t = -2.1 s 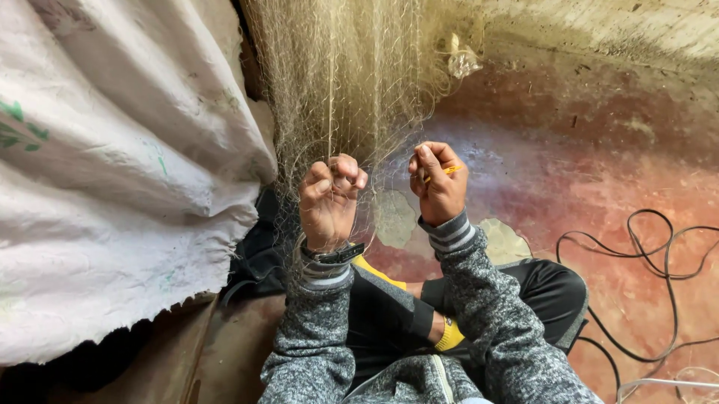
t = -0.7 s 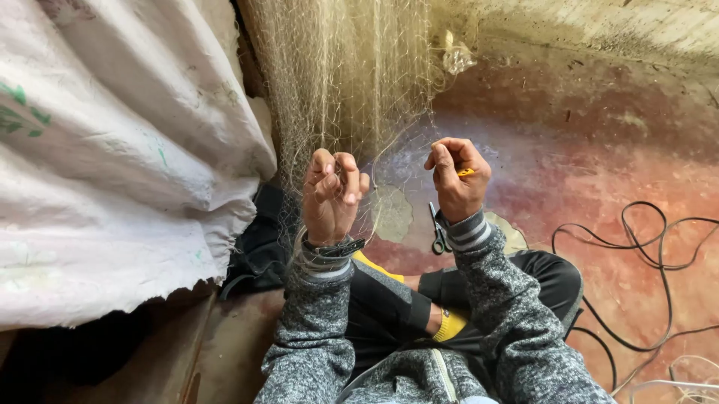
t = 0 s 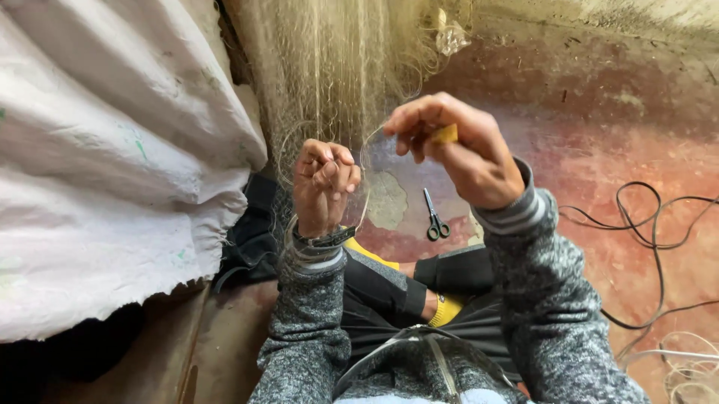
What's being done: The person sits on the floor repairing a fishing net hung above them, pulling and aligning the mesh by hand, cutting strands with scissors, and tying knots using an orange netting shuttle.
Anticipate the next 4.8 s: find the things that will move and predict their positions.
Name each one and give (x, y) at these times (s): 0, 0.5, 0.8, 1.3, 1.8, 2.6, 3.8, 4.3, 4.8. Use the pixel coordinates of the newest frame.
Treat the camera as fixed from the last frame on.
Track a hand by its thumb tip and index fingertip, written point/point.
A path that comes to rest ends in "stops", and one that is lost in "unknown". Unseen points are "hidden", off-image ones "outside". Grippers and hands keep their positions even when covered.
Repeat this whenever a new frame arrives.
orange netting shuttle: (445, 134) (404, 95) (351, 80) (283, 119) (294, 126) (319, 128) (356, 119) (331, 146) (334, 149)
translucent fishing net: (339, 79) (311, 90) (305, 95) (277, 110) (280, 113) (290, 113) (301, 116) stops
left hand: (332, 163)/(325, 160) (319, 168)/(325, 160) (330, 162)/(315, 119) (327, 183)/(343, 160) (335, 176)/(343, 174) (342, 182)/(353, 182) (351, 191)/(362, 187) (366, 198)/(367, 184) (359, 184)/(359, 197)
right hand: (425, 145)/(396, 125) (411, 80)/(410, 72) (360, 66)/(361, 59) (286, 108)/(286, 101) (296, 113)/(295, 110) (326, 115)/(325, 109) (369, 111)/(367, 104) (343, 136)/(339, 130) (341, 141)/(337, 133)

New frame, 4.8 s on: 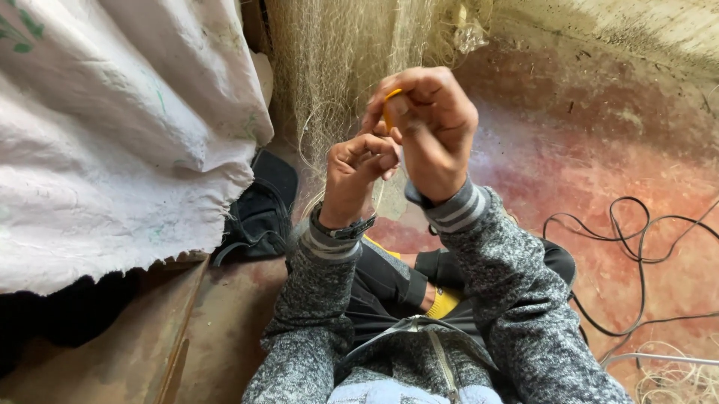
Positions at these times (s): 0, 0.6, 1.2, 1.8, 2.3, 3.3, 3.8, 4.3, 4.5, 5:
orange netting shuttle: (388, 109) (450, 82) (401, 102) (464, 87) (554, 56) (702, 65) (700, 104) (695, 113) (626, 123) (434, 153)
translucent fishing net: (343, 73) (352, 73) (343, 76) (353, 68) (363, 66) (375, 68) (385, 69) (392, 66) (396, 65) (385, 70)
left hand: (394, 155)/(389, 170) (379, 155)/(383, 165) (412, 183)/(408, 165) (379, 150)/(385, 155) (366, 158)/(375, 163) (362, 149)/(367, 157) (369, 146)/(375, 157) (375, 145)/(378, 156) (388, 147)/(390, 159) (394, 149)/(395, 165)
right hand: (396, 100)/(393, 92) (465, 76)/(462, 68) (418, 95)/(415, 84) (483, 82)/(488, 69) (578, 45)/(581, 36) (704, 75)/(708, 64) (704, 110)/(703, 100) (694, 119)/(687, 118) (709, 125)/(667, 115) (406, 155)/(406, 142)

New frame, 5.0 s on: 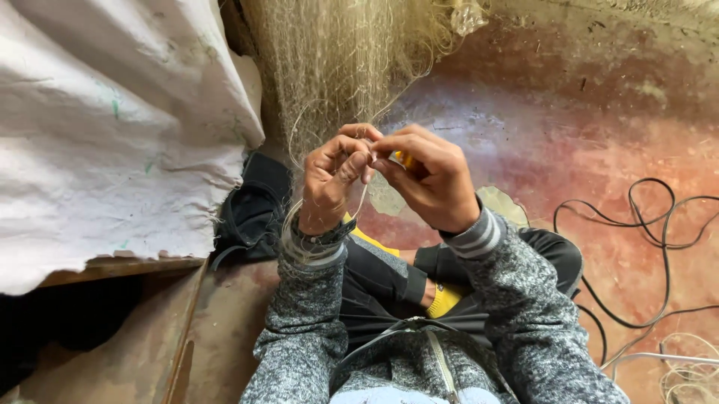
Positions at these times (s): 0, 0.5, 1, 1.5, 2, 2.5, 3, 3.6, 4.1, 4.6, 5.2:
orange netting shuttle: (401, 157) (409, 111) (409, 111) (414, 124) (430, 144) (435, 154) (432, 154) (428, 153) (425, 164) (416, 176) (425, 191)
translucent fishing net: (343, 73) (346, 69) (343, 68) (351, 69) (373, 82) (381, 91) (392, 94) (387, 95) (401, 101) (392, 105) (400, 102)
left hand: (361, 155)/(366, 170) (344, 146)/(350, 158) (344, 125)/(333, 116) (350, 123)/(357, 100) (353, 144)/(352, 147) (351, 166)/(345, 168) (354, 170)/(351, 172) (357, 170)/(346, 176) (357, 177)/(340, 185) (360, 174)/(347, 179) (370, 171)/(353, 180)
right hand: (373, 161)/(370, 147) (386, 111)/(382, 111) (387, 111)/(382, 111) (397, 112)/(392, 109) (416, 133)/(410, 129) (424, 140)/(418, 136) (410, 149)/(401, 147) (413, 152)/(404, 148) (407, 162)/(400, 158) (395, 168)/(387, 164) (403, 180)/(400, 177)

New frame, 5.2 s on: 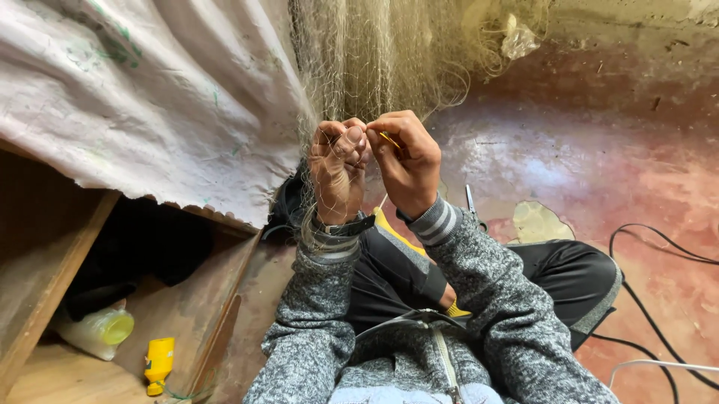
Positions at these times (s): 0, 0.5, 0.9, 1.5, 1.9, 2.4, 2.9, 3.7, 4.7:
orange netting shuttle: (390, 140) (406, 152) (463, 150) (448, 185) (424, 121) (341, 107) (331, 113) (380, 135) (429, 181)
translucent fishing net: (373, 73) (370, 67) (374, 89) (385, 90) (372, 88) (340, 65) (345, 66) (364, 71) (361, 73)
left hand: (357, 130)/(345, 136) (357, 128)/(345, 136) (349, 133)/(333, 138) (365, 124)/(353, 132) (345, 124)/(333, 131) (335, 120)/(321, 128) (335, 124)/(326, 132) (351, 132)/(339, 138) (358, 129)/(345, 136)
right hand: (372, 130)/(369, 127) (391, 120)/(376, 113) (496, 92)/(479, 99) (451, 166)/(436, 155) (424, 131)/(400, 115) (341, 104)/(333, 103) (333, 113)/(328, 109) (390, 139)/(401, 113) (415, 186)/(407, 164)

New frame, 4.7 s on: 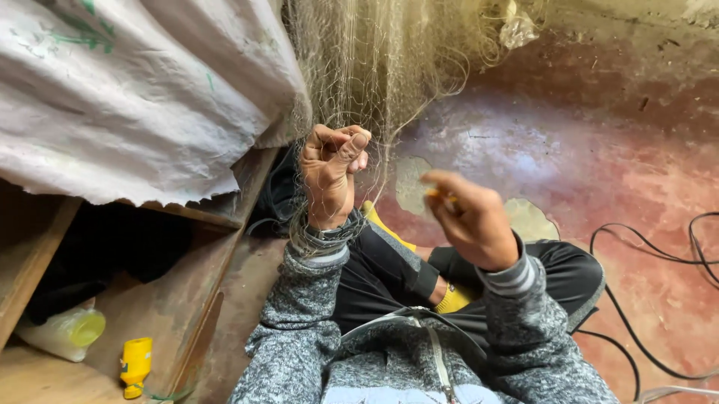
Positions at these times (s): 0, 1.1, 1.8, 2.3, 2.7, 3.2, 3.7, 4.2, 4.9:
orange netting shuttle: (440, 196) (404, 193) (425, 239) (468, 207) (422, 124) (371, 128) (367, 121) (370, 133) (373, 118)
translucent fishing net: (371, 73) (371, 80) (370, 82) (371, 86) (364, 85) (353, 71) stops
left hand: (365, 135)/(350, 143) (367, 137)/(354, 144) (365, 140)/(352, 148) (370, 139)/(354, 146) (362, 142)/(347, 151) (349, 132)/(336, 142) (341, 130)/(329, 141) (348, 134)/(332, 147) (341, 138)/(327, 150)
right hand: (424, 201)/(417, 178) (401, 186)/(388, 177) (413, 230)/(400, 226) (467, 182)/(450, 199) (403, 128)/(389, 136) (362, 130)/(357, 130) (352, 123)/(351, 121) (365, 136)/(360, 133) (362, 124)/(358, 125)

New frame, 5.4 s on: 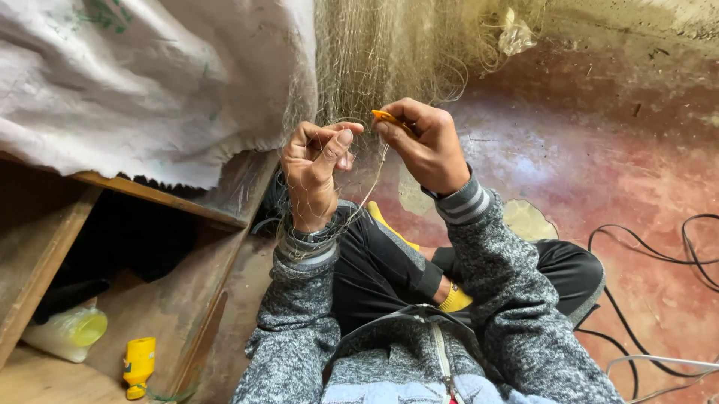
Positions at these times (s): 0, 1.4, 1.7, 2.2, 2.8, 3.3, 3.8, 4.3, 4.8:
orange netting shuttle: (389, 118) (417, 69) (419, 57) (431, 61) (439, 49) (416, 57) (411, 66) (437, 56) (441, 57)
translucent fishing net: (380, 70) (375, 43) (367, 53) (373, 38) (386, 12) (387, 6) (379, 12) outside (389, 3)
left hand: (350, 130)/(339, 139) (345, 110)/(348, 92) (318, 133)/(323, 130) (357, 99)/(382, 80) (385, 80)/(387, 58) (349, 48)/(343, 68) (361, 61)/(331, 39) (389, 41)/(355, 15) (359, 48)/(360, 35)
right hand: (376, 123)/(373, 123) (409, 73)/(407, 72) (411, 63)/(410, 61) (421, 64)/(418, 63) (429, 54)/(426, 52) (404, 64)/(403, 62) (398, 70)/(397, 72) (425, 65)/(422, 69) (427, 66)/(426, 69)

